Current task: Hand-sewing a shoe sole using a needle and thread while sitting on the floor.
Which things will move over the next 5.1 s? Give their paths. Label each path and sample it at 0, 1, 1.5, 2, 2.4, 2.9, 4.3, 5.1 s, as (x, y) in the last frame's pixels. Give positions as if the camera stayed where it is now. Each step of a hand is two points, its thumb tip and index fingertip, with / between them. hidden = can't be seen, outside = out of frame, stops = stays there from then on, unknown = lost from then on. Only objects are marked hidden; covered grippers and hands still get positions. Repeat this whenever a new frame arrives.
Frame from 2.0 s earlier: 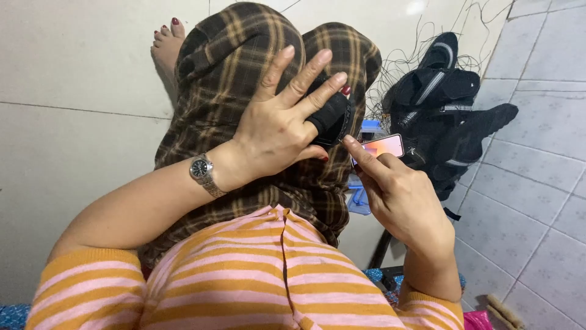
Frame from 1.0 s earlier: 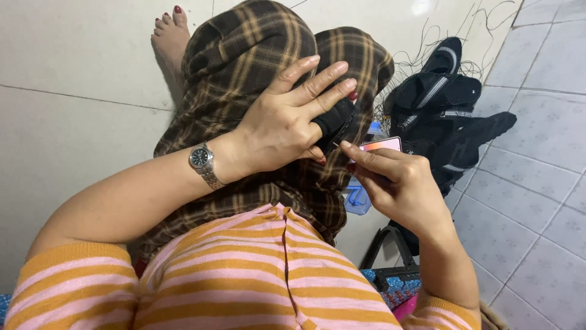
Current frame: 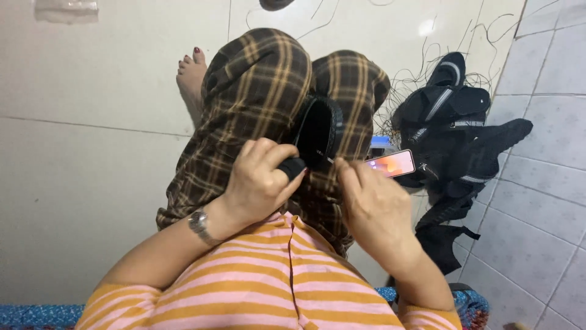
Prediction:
black shoe with ridged sole: (319, 130) (318, 130) (326, 129) (316, 133) (316, 133) (316, 133) (330, 139) (328, 138)
wooden-handled sewing awl: (337, 164) (372, 195) (375, 194) (317, 187) (333, 188) (351, 189) (366, 175) (339, 167)
dark sewing thread: hidden (347, 190) (346, 181) (298, 170) (287, 147) (319, 176) hidden hidden
left hand: (308, 167)/(289, 174) (298, 176)/(314, 150) (320, 166)/(322, 141) (293, 195)/(309, 149) (92, 89)/(72, 88) (313, 165)/(295, 168) (321, 169)/(318, 130) (324, 158)/(321, 136)
right hand: (343, 178)/(337, 159) (397, 223)/(372, 184) (349, 194)/(351, 192) (316, 189)/(308, 173) (558, 197)/(556, 200) (327, 180)/(328, 184) (375, 193)/(350, 156) (350, 181)/(333, 159)

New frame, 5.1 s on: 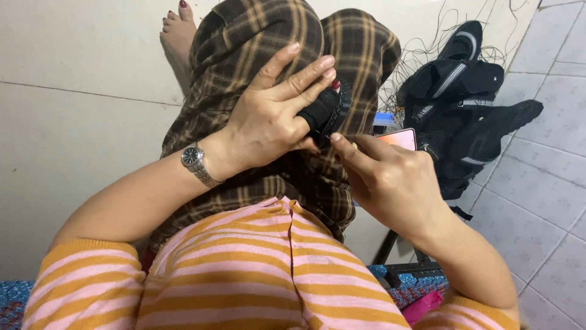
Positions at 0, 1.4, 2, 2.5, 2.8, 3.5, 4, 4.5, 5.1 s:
black shoe with ridged sole: (331, 112) (326, 115) (322, 118) (322, 118) (322, 118) (311, 108) (322, 105) (322, 105) (345, 115)
wooden-handled sewing awl: (342, 145) (373, 188) (324, 179) (337, 178) (345, 177) (336, 157) (344, 159) (351, 160) (367, 165)
dark sewing thread: hidden (338, 173) (304, 162) (291, 138) (313, 163) (323, 170) (331, 177) (260, 125) hidden
left hand: (325, 135)/(323, 109) (313, 155)/(319, 123) (292, 182)/(310, 148) (167, 89)/(164, 75) (310, 150)/(301, 144) (316, 151)/(298, 146) (299, 167)/(296, 161) (182, 98)/(124, 91) (320, 143)/(327, 117)
right hand: (353, 161)/(336, 135) (342, 193)/(345, 188) (327, 176)/(319, 164) (538, 178)/(565, 162) (324, 170)/(325, 169) (324, 137)/(342, 99) (329, 265)/(306, 249) (350, 176)/(337, 147) (368, 182)/(354, 142)

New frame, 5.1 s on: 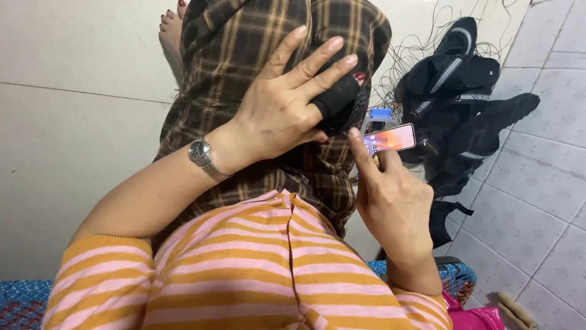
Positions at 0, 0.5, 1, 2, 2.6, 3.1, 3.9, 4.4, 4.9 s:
black shoe with ridged sole: (346, 103) (345, 106) (343, 105) (334, 91) (340, 91) (329, 96) stops
wooden-handled sewing awl: (368, 154) (354, 146) (346, 140) (386, 180) (385, 176) (319, 163) (347, 164) (360, 171) (367, 149)
dark sewing thread: hidden hidden hidden hidden (351, 164) (307, 156) (318, 149) (321, 149) (283, 115)
left hand: (320, 132)/(327, 104) (327, 112)/(327, 108) (328, 103)/(336, 93) (312, 145)/(322, 126) (332, 136)/(343, 99) (297, 162)/(318, 117) (314, 137)/(309, 130) (316, 127)/(311, 114) (46, 38)/(9, 43)
right hand: (368, 172)/(355, 129) (366, 165)/(348, 133) (354, 155)/(344, 131) (390, 204)/(381, 165) (360, 175)/(365, 173) (323, 154)/(316, 143) (321, 154)/(327, 150) (333, 163)/(332, 162) (364, 167)/(353, 136)

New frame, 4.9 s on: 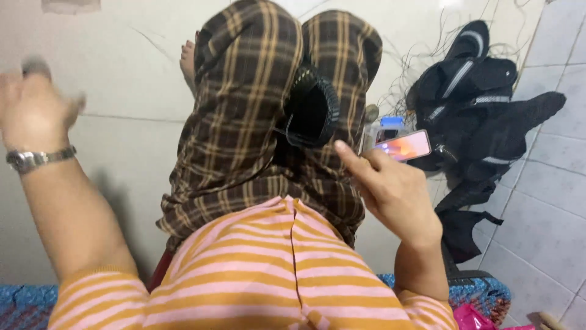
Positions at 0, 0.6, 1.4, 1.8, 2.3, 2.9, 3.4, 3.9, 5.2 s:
black shoe with ridged sole: (312, 108) (322, 116) (324, 124) (310, 115) (310, 115) (311, 115) (314, 113) (314, 113) (302, 131)
wooden-handled sewing awl: (355, 158) (356, 166) (334, 151) (336, 154) (354, 181) (364, 192) (344, 183) hidden (339, 169)
dark sewing thread: (284, 133) hidden hidden hidden hidden (331, 175) (306, 170) (274, 120) hidden
left hand: (75, 87)/(46, 94) (317, 145)/(324, 110) (306, 140)/(319, 113) (293, 186)/(293, 180) (301, 171)/(307, 156) (310, 157)/(314, 131) (294, 173)/(291, 163) (81, 18)/outside (281, 148)/(287, 131)
right hand: (355, 175)/(340, 146) (357, 179)/(339, 140) (341, 163)/(330, 145) (337, 165)/(336, 154) (370, 200)/(341, 175) (338, 192)/(344, 189) (334, 182)/(328, 172) unknown

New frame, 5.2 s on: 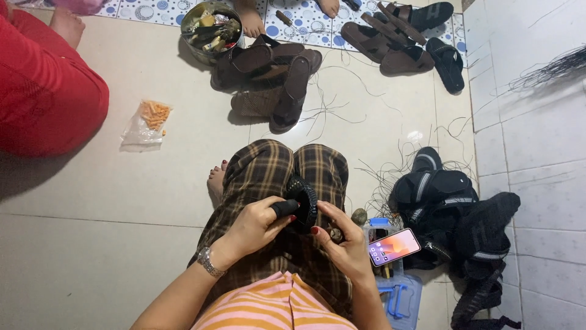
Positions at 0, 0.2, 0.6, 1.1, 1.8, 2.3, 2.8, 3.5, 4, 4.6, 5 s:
left hand: (289, 220)/(293, 208) (289, 220)/(292, 208) (290, 220)/(293, 208) (290, 221)/(293, 209) (289, 222)/(291, 211) (288, 222)/(291, 211) (288, 222)/(290, 211) (289, 222)/(291, 211) (285, 260)/(276, 257) (303, 216)/(282, 229) (305, 212)/(282, 221)
right hand: (313, 233)/(318, 205) (312, 234)/(319, 206) (314, 233)/(318, 205) (313, 234)/(319, 207) (311, 235)/(318, 207) (311, 234)/(317, 206) (310, 234)/(317, 207) (311, 234)/(317, 205) (311, 234)/(318, 217) (316, 226)/(316, 229) (313, 228)/(314, 225)

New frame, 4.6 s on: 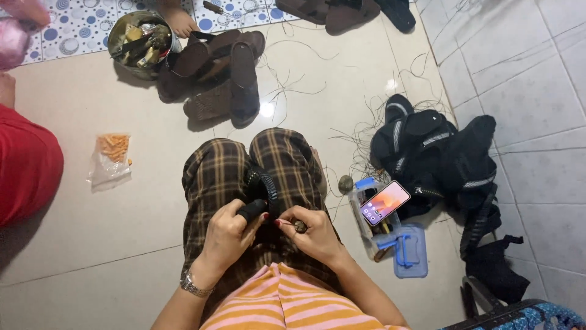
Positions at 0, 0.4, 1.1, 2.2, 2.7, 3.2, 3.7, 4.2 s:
black shoe with ridged sole: (262, 192) (262, 192) (262, 192) (262, 192) (273, 199) (280, 199) (261, 199) (264, 200)
left hand: (265, 214)/(248, 233) (264, 211)/(245, 226) (264, 213)/(244, 223) (131, 220)/(126, 216) (278, 225)/(272, 201) (279, 220)/(269, 210) (273, 228)/(263, 210) (270, 231)/(270, 222)
right hand: (280, 221)/(280, 224) (278, 223)/(279, 219) (284, 224)/(284, 225) (309, 244)/(283, 224) (311, 235)/(286, 214) (313, 234)/(287, 214) (296, 235)/(280, 219) (296, 232)/(287, 222)

